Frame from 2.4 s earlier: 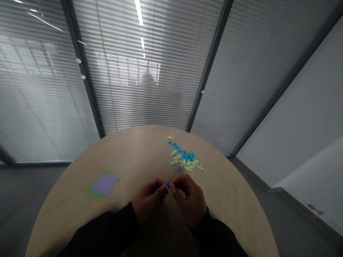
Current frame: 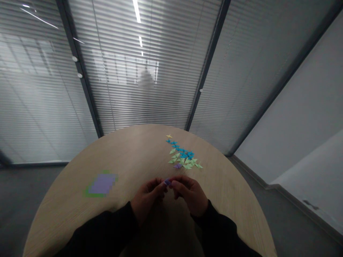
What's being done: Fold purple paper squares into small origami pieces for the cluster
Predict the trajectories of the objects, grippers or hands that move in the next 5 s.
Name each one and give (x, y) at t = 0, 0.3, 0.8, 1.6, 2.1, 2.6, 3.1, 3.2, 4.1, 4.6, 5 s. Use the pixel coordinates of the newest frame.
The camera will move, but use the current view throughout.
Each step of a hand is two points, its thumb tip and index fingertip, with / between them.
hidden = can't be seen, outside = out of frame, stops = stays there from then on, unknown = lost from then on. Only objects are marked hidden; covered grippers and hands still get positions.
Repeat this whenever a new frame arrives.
purple origami star: (168, 183) (167, 184) (169, 189) (168, 185) (168, 184) (164, 179) (167, 180) (168, 180) (165, 185) (166, 193) (167, 193)
left hand: (167, 183)/(167, 187) (166, 184)/(167, 190) (168, 189)/(170, 196) (168, 187)/(167, 192) (168, 185)/(167, 191) (164, 182)/(164, 186) (166, 187)/(170, 183) (166, 187)/(171, 183) (167, 189)/(165, 187) (165, 198)/(161, 187) (165, 199)/(159, 190)
right hand: (171, 183)/(169, 184) (170, 185)/(168, 183) (172, 184)/(173, 190) (171, 186)/(172, 187) (170, 184)/(171, 185) (173, 179)/(174, 177) (168, 181)/(170, 180) (169, 180)/(172, 180) (167, 188)/(168, 189) (170, 194)/(168, 195) (170, 194)/(170, 197)

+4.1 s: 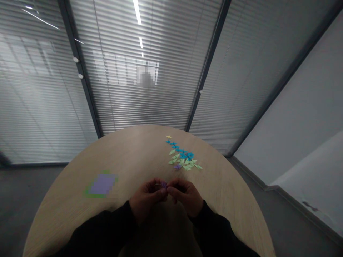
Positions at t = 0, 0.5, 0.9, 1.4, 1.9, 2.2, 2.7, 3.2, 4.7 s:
purple origami star: (165, 186) (166, 193) (167, 194) (166, 193) (167, 194) (167, 194) (166, 192) (168, 185) (168, 185)
left hand: (166, 190)/(165, 187) (164, 198)/(160, 188) (164, 199)/(159, 191) (165, 198)/(158, 193) (165, 198)/(158, 194) (165, 198)/(158, 194) (165, 196)/(158, 193) (168, 190)/(167, 186) (168, 189)/(166, 184)
right hand: (167, 188)/(168, 189) (169, 195)/(168, 196) (170, 195)/(170, 198) (170, 196)/(168, 196) (168, 192)/(167, 199) (169, 194)/(167, 197) (168, 193)/(167, 196) (169, 185)/(170, 186) (173, 187)/(171, 187)

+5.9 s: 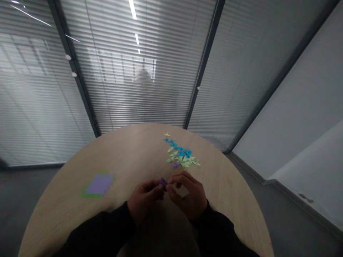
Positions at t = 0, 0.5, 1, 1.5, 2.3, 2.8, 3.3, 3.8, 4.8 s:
left hand: (164, 185)/(165, 189) (164, 184)/(164, 187) (164, 183)/(164, 185) (164, 187)/(164, 194) (165, 189)/(164, 196) (166, 185)/(166, 188) (168, 185)/(165, 187) (166, 183)/(165, 186) (164, 181)/(163, 184)

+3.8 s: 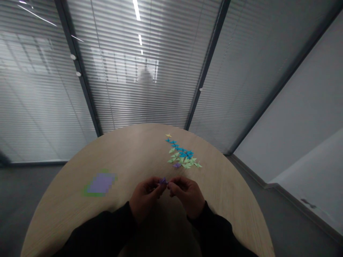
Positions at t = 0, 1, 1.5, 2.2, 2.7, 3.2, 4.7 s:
right hand: (168, 183)/(169, 186) (170, 181)/(168, 186) (167, 182)/(168, 187) (170, 181)/(168, 182) (165, 185)/(166, 184) (168, 184)/(167, 179) (168, 188)/(166, 186)

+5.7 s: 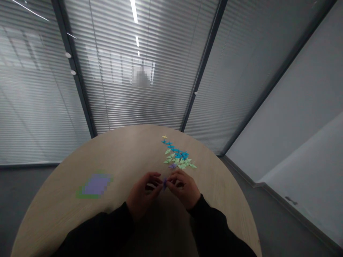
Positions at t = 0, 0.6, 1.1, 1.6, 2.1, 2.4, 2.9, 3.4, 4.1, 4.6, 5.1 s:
purple origami star: (165, 184) (165, 155) (163, 157) stops
purple paper square: (96, 185) (96, 185) (96, 185) (96, 185) (96, 185) (96, 185) (102, 183) (108, 180) (118, 173) (163, 178) (164, 178)
left hand: (160, 185)/(160, 177) (149, 177)/(151, 176) (148, 179)/(152, 178) (147, 184)/(150, 174) (150, 192)/(151, 177) (151, 193)/(151, 178) (117, 179)/(116, 176) (105, 183)/(105, 185) (117, 173)/(119, 174) (156, 183)/(158, 181) (158, 187)/(157, 188)
right hand: (168, 182)/(167, 183) (168, 156)/(167, 156) (167, 156)/(165, 157) (167, 168)/(164, 161) (155, 199)/(157, 179) (155, 199)/(157, 180) (157, 196)/(159, 180) (157, 197)/(159, 181) (157, 197)/(158, 179) (168, 184)/(163, 181) (167, 187)/(166, 188)

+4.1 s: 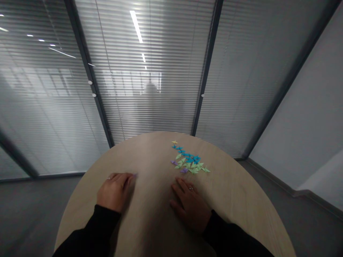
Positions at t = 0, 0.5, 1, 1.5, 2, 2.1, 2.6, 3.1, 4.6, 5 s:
purple paper square: (133, 178) (174, 181) (175, 182) (175, 187) (175, 190) (175, 190) (175, 191) (176, 193) (173, 184) (175, 183)
left hand: (132, 178)/(134, 179) (168, 187)/(170, 185) (170, 191)/(170, 192) (171, 190)/(171, 186) (171, 189)/(172, 188) (171, 189)/(173, 187) (172, 191)/(173, 187) (170, 187)/(168, 185) (176, 190)/(176, 198) (177, 193)/(175, 200)
right hand: (170, 202)/(171, 184) (180, 188)/(175, 185) (179, 191)/(178, 192) (176, 191)/(177, 185) (176, 188)/(172, 191) (176, 188)/(172, 191) (177, 186)/(175, 190) (178, 188)/(181, 194) (180, 183)/(180, 189) (183, 183)/(182, 188)

